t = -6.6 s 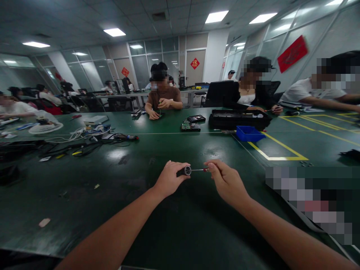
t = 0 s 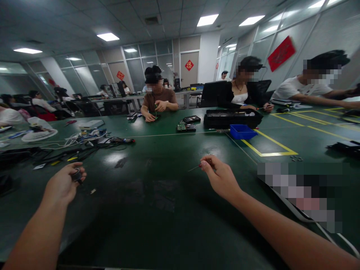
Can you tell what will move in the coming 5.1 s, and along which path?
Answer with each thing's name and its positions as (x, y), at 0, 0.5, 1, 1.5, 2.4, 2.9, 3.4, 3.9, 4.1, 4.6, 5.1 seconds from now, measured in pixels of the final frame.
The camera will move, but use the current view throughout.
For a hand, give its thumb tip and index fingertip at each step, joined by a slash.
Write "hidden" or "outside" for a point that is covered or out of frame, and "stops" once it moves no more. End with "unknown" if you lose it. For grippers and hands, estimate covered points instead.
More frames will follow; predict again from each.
black-strap wristwatch: (77, 176) (49, 191) (87, 171) (177, 163) (180, 170) stops
left hand: (81, 172)/(82, 165) (48, 189)/(46, 183) (90, 168)/(91, 161) (178, 171)/(182, 160) (182, 174)/(186, 165) (183, 175)/(186, 164) stops

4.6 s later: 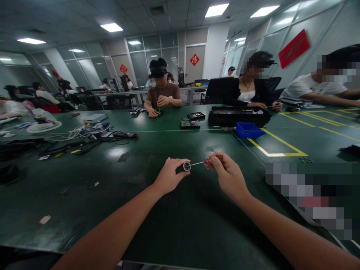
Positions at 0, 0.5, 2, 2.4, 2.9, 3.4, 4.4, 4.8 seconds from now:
right hand: (212, 157)/(208, 159) (210, 160)/(205, 163) (208, 161)/(205, 161) (210, 157)/(207, 158) (208, 162)/(203, 166) (208, 161)/(203, 161) stops

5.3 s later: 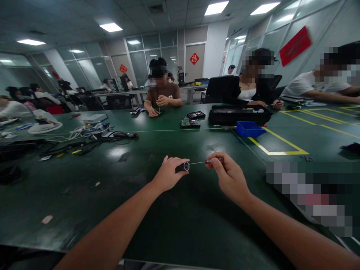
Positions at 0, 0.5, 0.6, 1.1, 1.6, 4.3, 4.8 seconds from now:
black-strap wristwatch: (185, 167) (185, 168) (184, 167) (179, 160) (180, 178) hidden hidden
left hand: (187, 172)/(190, 161) (186, 173)/(189, 163) (186, 173)/(188, 163) (182, 165)/(183, 155) (187, 187)/(187, 180) unknown

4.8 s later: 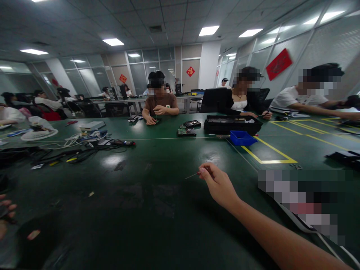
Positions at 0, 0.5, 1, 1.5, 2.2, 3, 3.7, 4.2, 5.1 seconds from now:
black-strap wristwatch: hidden (89, 174) (162, 170) (175, 173) (180, 176) stops

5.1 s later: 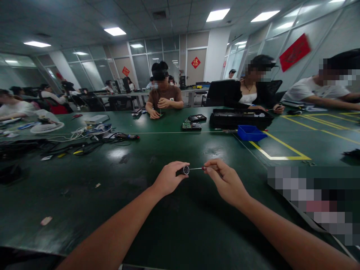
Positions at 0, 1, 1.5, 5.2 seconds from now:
black-strap wristwatch: (185, 170) (185, 169) (182, 165) (67, 172)
left hand: (187, 175)/(191, 165) (185, 172)/(190, 164) (183, 171)/(186, 161) (68, 170)/(69, 162)
right hand: (207, 167)/(204, 166) (212, 158)/(210, 162) (215, 156)/(211, 159) (211, 159)/(208, 162)

